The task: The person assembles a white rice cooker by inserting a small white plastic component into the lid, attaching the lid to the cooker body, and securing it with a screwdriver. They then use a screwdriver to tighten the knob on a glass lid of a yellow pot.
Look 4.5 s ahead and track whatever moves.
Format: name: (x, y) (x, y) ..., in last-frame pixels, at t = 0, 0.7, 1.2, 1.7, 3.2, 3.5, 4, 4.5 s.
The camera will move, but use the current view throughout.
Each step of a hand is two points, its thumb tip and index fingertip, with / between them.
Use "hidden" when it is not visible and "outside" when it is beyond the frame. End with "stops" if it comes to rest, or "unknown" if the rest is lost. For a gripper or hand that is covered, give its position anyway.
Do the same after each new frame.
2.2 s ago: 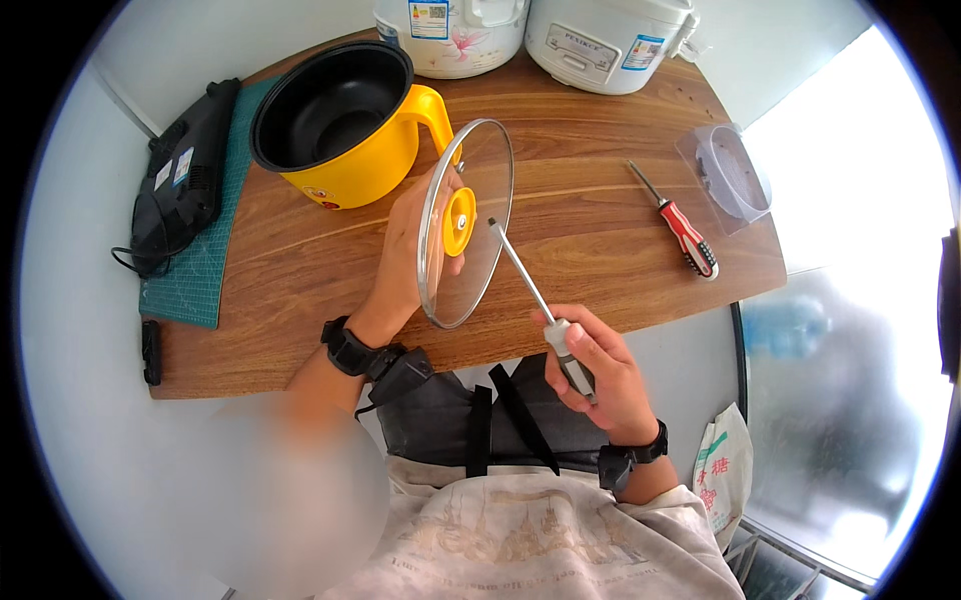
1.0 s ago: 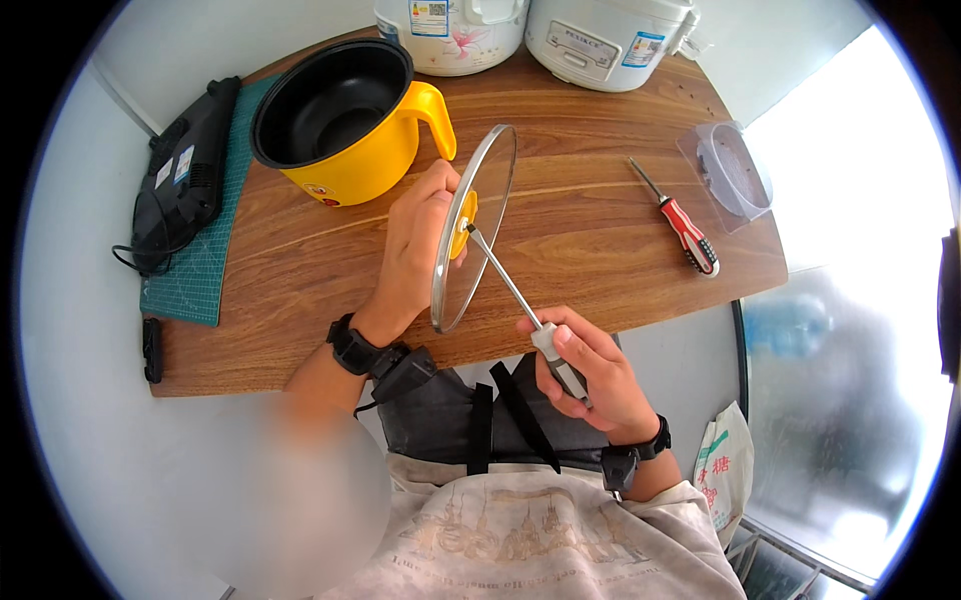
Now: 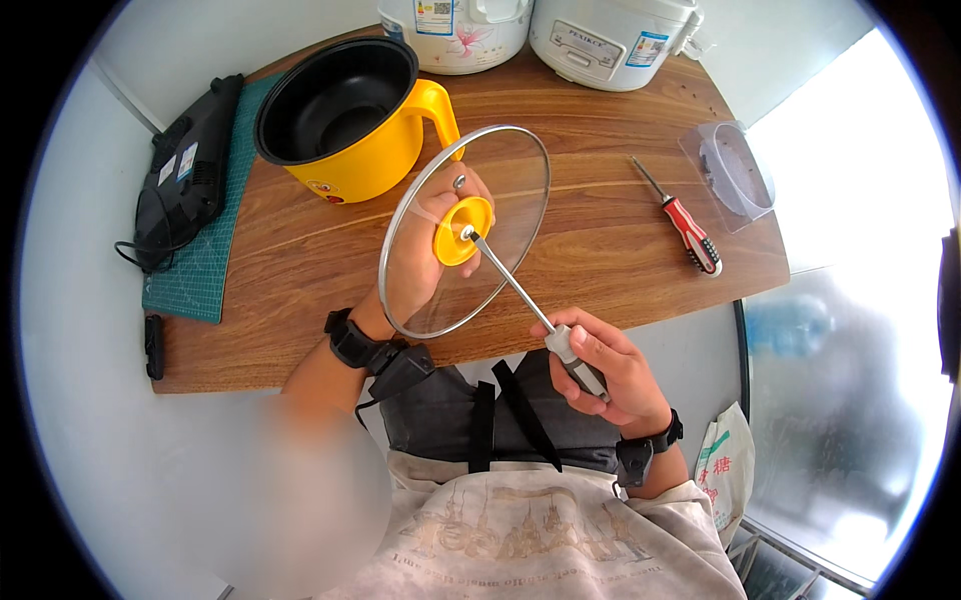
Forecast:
grey-handled screwdriver: (545, 321) (537, 322) (530, 319) (547, 298) (538, 309) (539, 309) (550, 306) (571, 287)
left hand: (443, 187)/(474, 216) (438, 189)/(471, 212) (437, 186)/(469, 214) (446, 184)/(471, 232) (444, 176)/(474, 217) (449, 178)/(474, 215) (455, 184)/(481, 223) (470, 195)/(489, 238)
right hand: (577, 322)/(535, 330) (566, 336)/(530, 335) (552, 341)/(524, 334) (566, 334)/(562, 297) (557, 340)/(542, 324) (556, 341)/(543, 326) (564, 340)/(560, 314) (617, 318)/(587, 278)

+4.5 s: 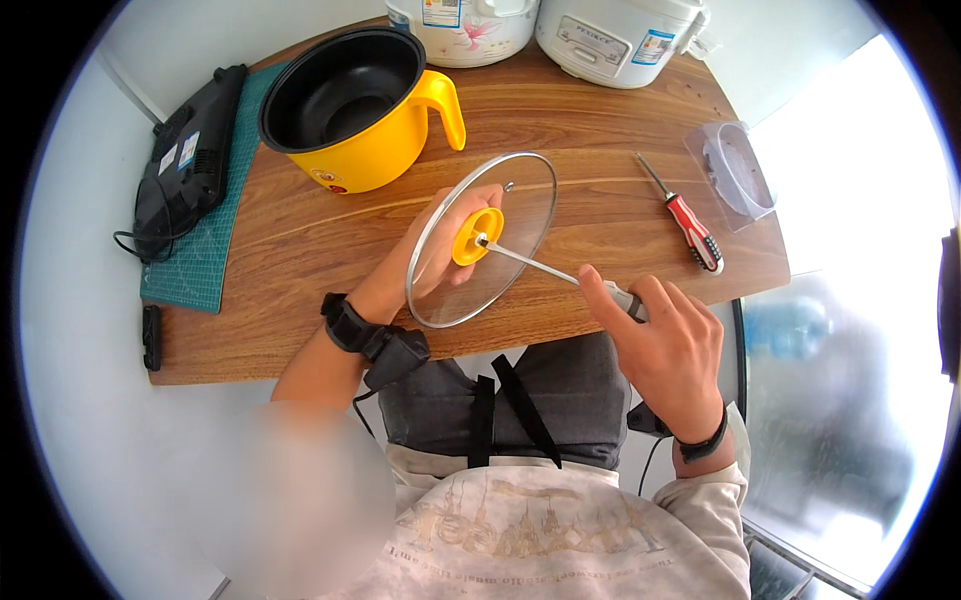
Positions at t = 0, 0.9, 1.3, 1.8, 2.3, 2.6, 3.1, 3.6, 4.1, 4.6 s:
glass pot lid with yellow knob: (480, 238) (468, 209) (466, 208) (473, 221) (478, 239) (479, 229) (471, 211) (471, 212) (471, 217) (477, 220)
grey-handled screwdriver: (575, 280) (541, 292) (540, 292) (556, 284) (570, 280) (593, 287) (537, 303) (532, 304) (532, 306) (535, 312)
left hand: (475, 187)/(493, 231) (449, 161)/(482, 187) (451, 160)/(482, 186) (464, 175)/(490, 209) (477, 191)/(494, 227) (468, 178)/(495, 215) (448, 163)/(479, 191) (446, 163)/(476, 190) (446, 168)/(475, 190) (445, 179)/(471, 200)
right hand: (620, 313)/(592, 272) (559, 313)/(540, 301) (553, 314)/(542, 298) (571, 315)/(569, 288) (626, 313)/(590, 272) (603, 316)/(594, 286) (560, 315)/(529, 314) (556, 316)/(522, 318) stops

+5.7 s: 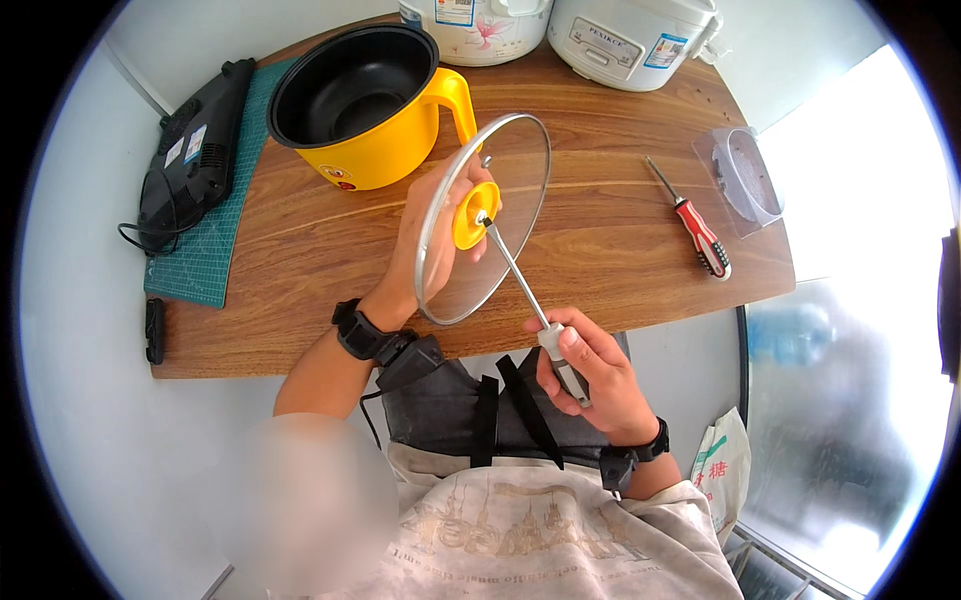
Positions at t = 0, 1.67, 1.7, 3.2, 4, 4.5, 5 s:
grey-handled screwdriver: (541, 315) (548, 304) (548, 304) (583, 258) (540, 292) (548, 286) (562, 273)
left hand: (454, 168)/(484, 197) (472, 168)/(492, 192) (472, 168)/(492, 192) (460, 163)/(487, 191) (454, 149)/(478, 180) (456, 161)/(480, 196) (465, 169)/(491, 206)
right hand: (566, 324)/(529, 327) (570, 315)/(537, 313) (569, 314)/(537, 313) (581, 293)/(582, 264) (559, 304)/(530, 300) (558, 313)/(550, 285) (570, 300)/(569, 269)

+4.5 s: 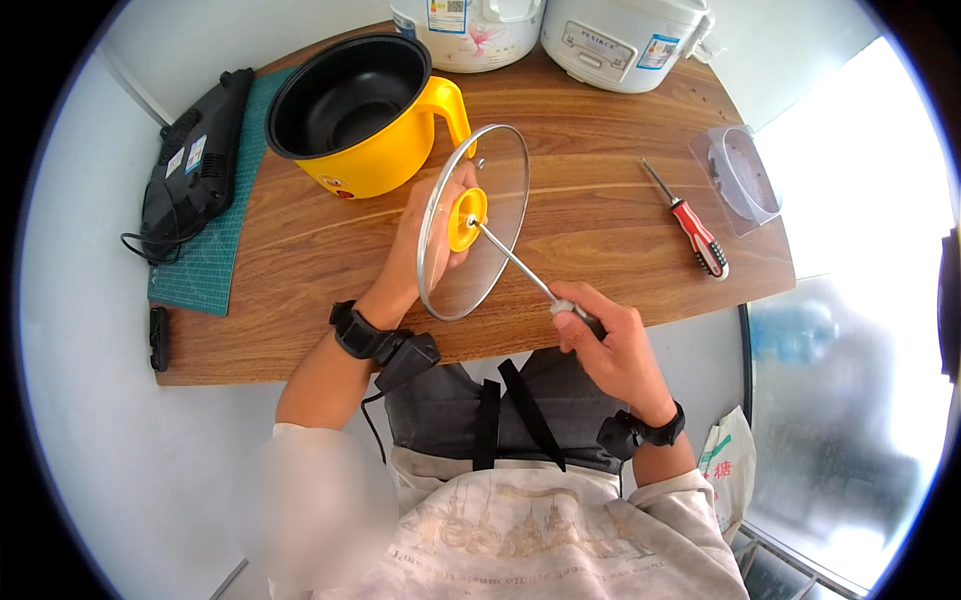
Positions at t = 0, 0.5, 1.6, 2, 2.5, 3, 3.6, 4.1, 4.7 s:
glass pot lid with yellow knob: (473, 222) (479, 225) (452, 252) (455, 254) (454, 254) (455, 258) (443, 252) (462, 247) (484, 222)
grey-handled screwdriver: (545, 289) (558, 276) (528, 324) (528, 325) (527, 327) (531, 331) (539, 296) (551, 310) (559, 306)
left hand: (451, 168)/(476, 202) (460, 175)/(487, 211) (425, 211)/(457, 230) (426, 211)/(463, 234) (426, 210)/(463, 233) (430, 214)/(457, 243) (416, 213)/(452, 212) (438, 206)/(469, 228) (464, 176)/(491, 203)
right hand: (555, 316)/(547, 288) (567, 303)/(565, 272) (549, 345)/(527, 327) (549, 345)/(526, 329) (550, 346)/(524, 331) (550, 354)/(532, 339) (572, 322)/(554, 290) (571, 333)/(550, 316) (579, 318)/(551, 309)

